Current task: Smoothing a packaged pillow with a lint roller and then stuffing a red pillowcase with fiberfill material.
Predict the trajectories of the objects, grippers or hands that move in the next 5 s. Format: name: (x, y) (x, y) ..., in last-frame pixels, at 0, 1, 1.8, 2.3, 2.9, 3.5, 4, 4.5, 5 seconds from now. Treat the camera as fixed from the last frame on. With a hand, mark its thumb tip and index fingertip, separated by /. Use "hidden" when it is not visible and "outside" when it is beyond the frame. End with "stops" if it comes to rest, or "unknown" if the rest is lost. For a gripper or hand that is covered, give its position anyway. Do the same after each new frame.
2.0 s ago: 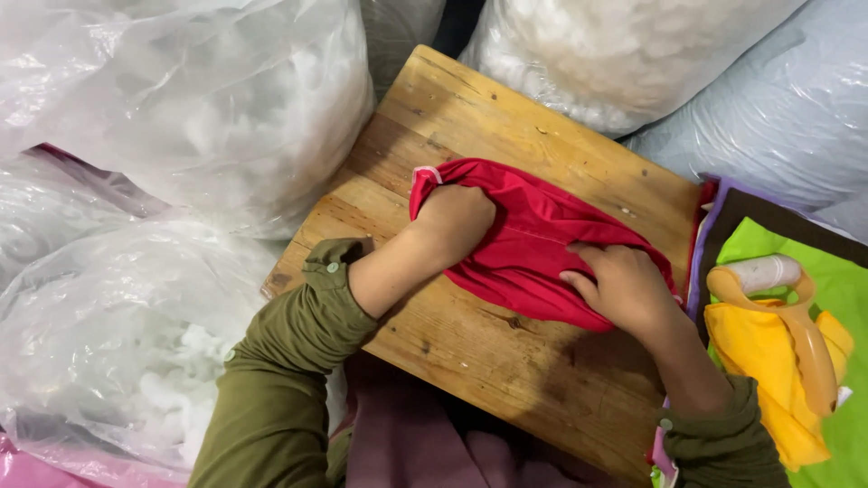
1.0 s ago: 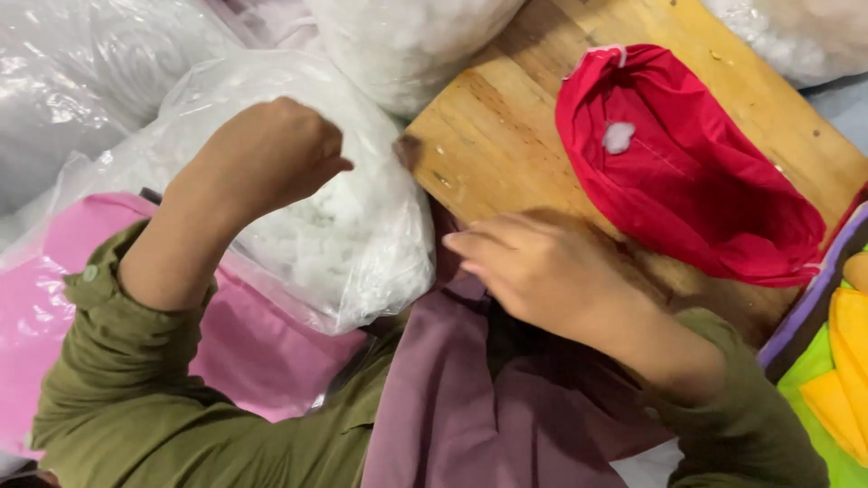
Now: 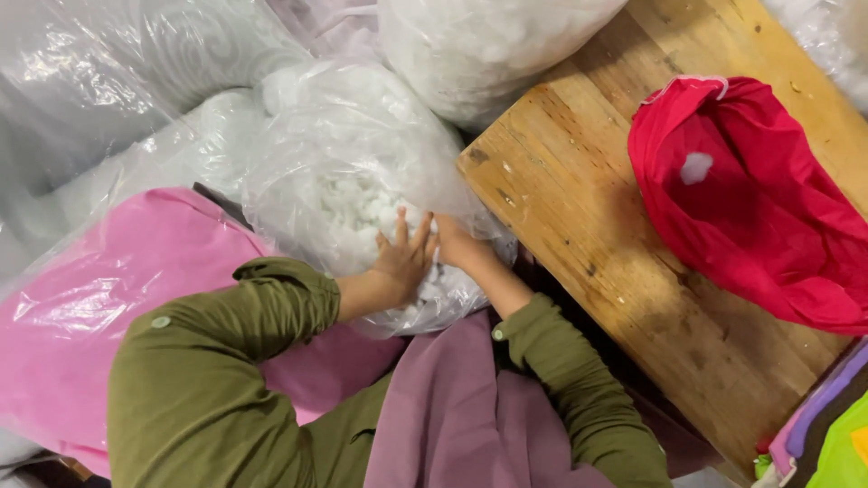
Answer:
open clear plastic bag of fiberfill: (373, 201) (384, 178) (376, 167) stops
handful of white fiberfill: hidden hidden (391, 150) (545, 186) (851, 252) (835, 237) (788, 234) (747, 206) (749, 193)
small white fiberfill tuft: hidden hidden hidden hidden (628, 335) (561, 304) (747, 279) (840, 264) hidden
left hand: (411, 301)/(435, 235) (317, 166)/(358, 120) (361, 185)/(365, 112) (452, 104)/(469, 103) outside (811, 246)/(806, 220) (737, 235)/(783, 212) (716, 168)/(727, 158) (694, 212)/(741, 178)
right hand: (433, 236)/(431, 214) (434, 131)/(446, 85) (398, 172)/(387, 128) (541, 172)/(541, 128) (821, 269)/outside (554, 331)/(529, 299) (700, 300)/(686, 291) (790, 259)/(792, 237) (755, 239)/(769, 209)

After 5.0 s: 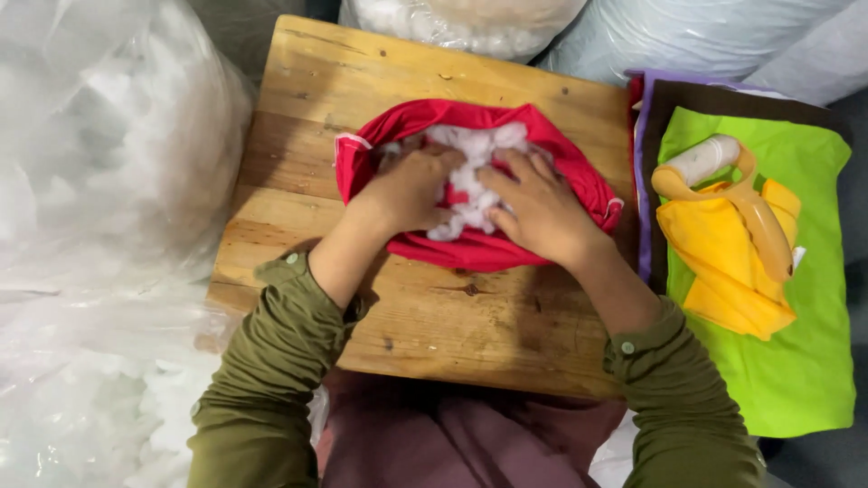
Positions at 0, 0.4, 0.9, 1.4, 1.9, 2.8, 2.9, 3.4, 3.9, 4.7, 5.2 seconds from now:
red pillowcase: (475, 184) (470, 205) (473, 216) (491, 215) (501, 226) (491, 199) (491, 194) (516, 167) stops
handful of white fiberfill: (471, 176) (488, 202) (488, 220) (492, 220) (492, 220) (492, 190) (489, 190) (488, 201) (483, 209) stops
handful of white fiberfill: hidden hidden hidden hidden hidden hidden hidden hidden hidden (193, 404) outside
left hand: (445, 217)/(460, 166) (434, 236)/(444, 179) (480, 179)/(467, 156) (401, 161)/(405, 163) (390, 150)/(404, 123) (456, 276)/(475, 233) (464, 247)/(472, 222) (455, 244)/(459, 197) (156, 470)/(138, 461) (174, 482)/(95, 392) outside
right hand: (492, 217)/(485, 186) (540, 209)/(529, 194) (511, 210)/(499, 183) (576, 200)/(585, 155) (590, 206)/(617, 186) (534, 232)/(518, 216) (533, 216)/(522, 206) (517, 203)/(510, 195) (228, 476)/(227, 468) (227, 400)/(183, 384) outside

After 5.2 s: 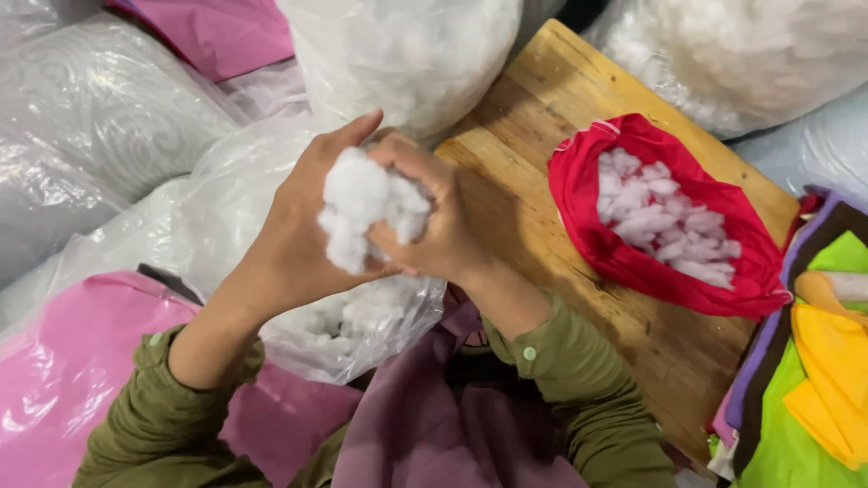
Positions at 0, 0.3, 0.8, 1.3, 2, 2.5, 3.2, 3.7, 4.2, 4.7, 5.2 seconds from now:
red pillowcase: (667, 220) (667, 220) (667, 220) (667, 220) (667, 220) (667, 220) (667, 220) (667, 220) (641, 225) (661, 222) (672, 222)
handful of white fiberfill: (369, 206) (675, 156) (692, 188) (668, 213) (683, 212) (688, 192) (673, 214) (709, 181) (645, 216) (660, 214) (670, 216)
left hand: (417, 273)/(370, 119) (697, 198)/(727, 67) (689, 284)/(791, 152) (616, 226)/(646, 193) (646, 206)/(666, 180) (669, 165)/(696, 140) (657, 223)/(714, 184) (711, 175)/(715, 134) (611, 215)/(630, 192) (640, 219)/(665, 185) (631, 238)/(696, 177)
right hand: (369, 215)/(374, 189) (658, 172)/(677, 117) (652, 226)/(681, 175) (702, 230)/(687, 215) (712, 245)/(734, 190) (690, 228)/(718, 189) (638, 255)/(636, 226) (731, 229)/(729, 218) (697, 256)/(695, 245) (668, 245)/(665, 244) (646, 243)/(661, 205)

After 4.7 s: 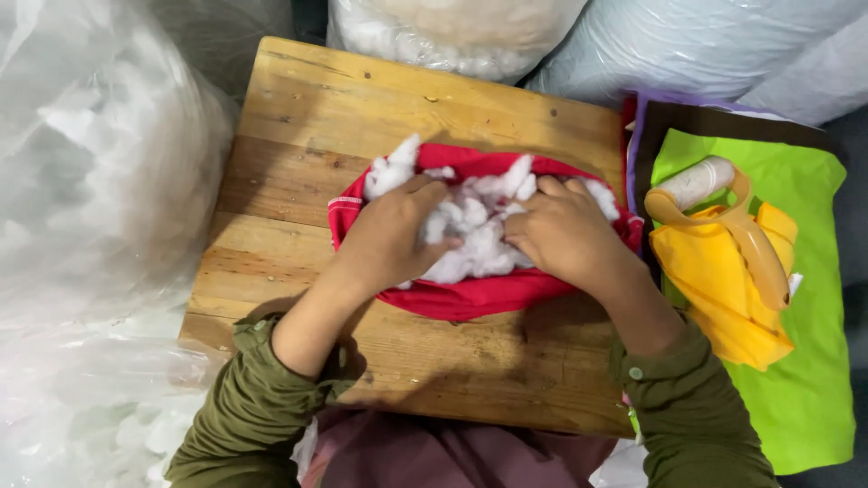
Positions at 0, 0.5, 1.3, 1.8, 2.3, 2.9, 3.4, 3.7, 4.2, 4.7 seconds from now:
red pillowcase: (481, 233) (494, 229) (475, 210) (516, 225) (542, 235) (481, 189) (441, 183) (440, 193) (529, 220) (524, 229)
handful of white fiberfill: (477, 224) (487, 222) (479, 197) (474, 213) hidden hidden hidden hidden hidden hidden
left hand: (450, 253)/(455, 204) (462, 262)/(485, 177) (459, 227)/(469, 191) (405, 180)/(387, 179) (386, 159)/(382, 206) (354, 142)/(332, 170) (387, 154)/(331, 116) (487, 271)/(503, 243) (515, 241)/(523, 226) (416, 190)/(423, 134)
right hand: (508, 243)/(508, 239) (481, 259)/(475, 212) (526, 216)/(517, 196) (490, 242)/(482, 219) (477, 247)/(462, 237) (616, 168)/(620, 187) (565, 185)/(546, 150) (550, 196)/(538, 169) (679, 186)/(629, 179) (621, 164)/(633, 134)

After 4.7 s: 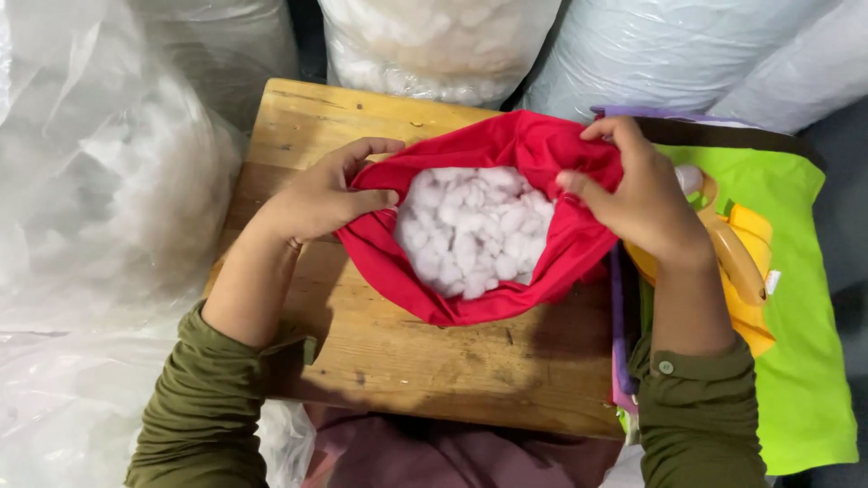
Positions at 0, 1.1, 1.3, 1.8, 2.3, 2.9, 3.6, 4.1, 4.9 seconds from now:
red pillowcase: (477, 220) (453, 202) (445, 208) (457, 232) (458, 228) (457, 229) (466, 227) (454, 229) (443, 231)
left hand: (394, 197)/(402, 149) (370, 162)/(337, 123) (417, 243)/(426, 203) (420, 246)/(435, 206) (424, 277)/(420, 238) (415, 261)/(433, 203) (350, 181)/(360, 148) (318, 194)/(357, 174) (428, 238)/(428, 214)
right hand: (579, 169)/(588, 142) (593, 128)/(583, 137) (456, 230)/(449, 222) (476, 287)/(448, 232) (487, 259)/(481, 245) (477, 272)/(478, 252) (491, 272)/(463, 203) (517, 296)/(502, 152) (489, 220)/(483, 199)

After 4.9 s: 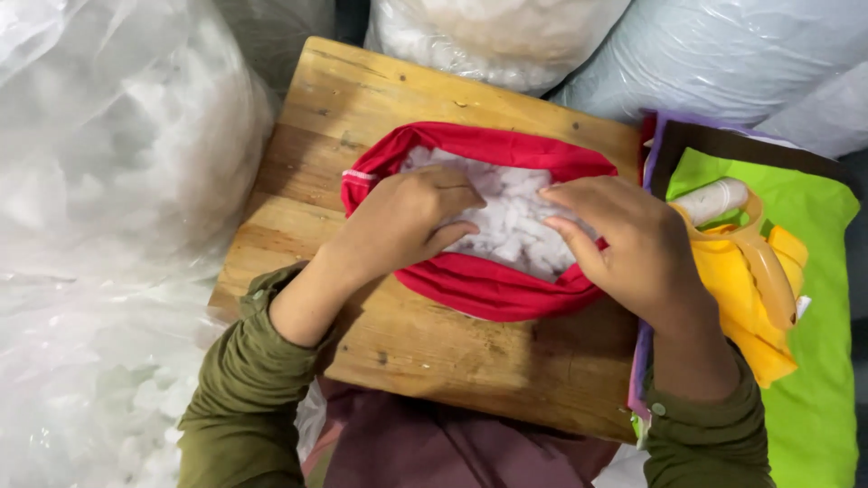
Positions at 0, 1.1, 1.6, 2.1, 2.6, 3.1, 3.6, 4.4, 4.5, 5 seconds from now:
handful of white fiberfill: hidden hidden (190, 422) (157, 405) (527, 198) (547, 173) (518, 195) (531, 197) (529, 194) (487, 158)
left hand: (476, 231)/(477, 206) (207, 455)/(194, 374) (191, 448)/(158, 360) (83, 460)/(70, 419) (287, 454)/(252, 330) (552, 202)/(570, 151) (501, 217)/(519, 196) (530, 208)/(544, 177) (522, 198)/(538, 174) (487, 172)/(502, 130)
right hand: (549, 220)/(545, 198) (230, 425)/(210, 400) (212, 417)/(167, 412) (173, 418)/(141, 367) (493, 169)/(532, 123) (547, 196)/(567, 144) (557, 209)/(549, 178) (569, 199)/(569, 203) (583, 204)/(587, 213) (519, 187)/(528, 189)

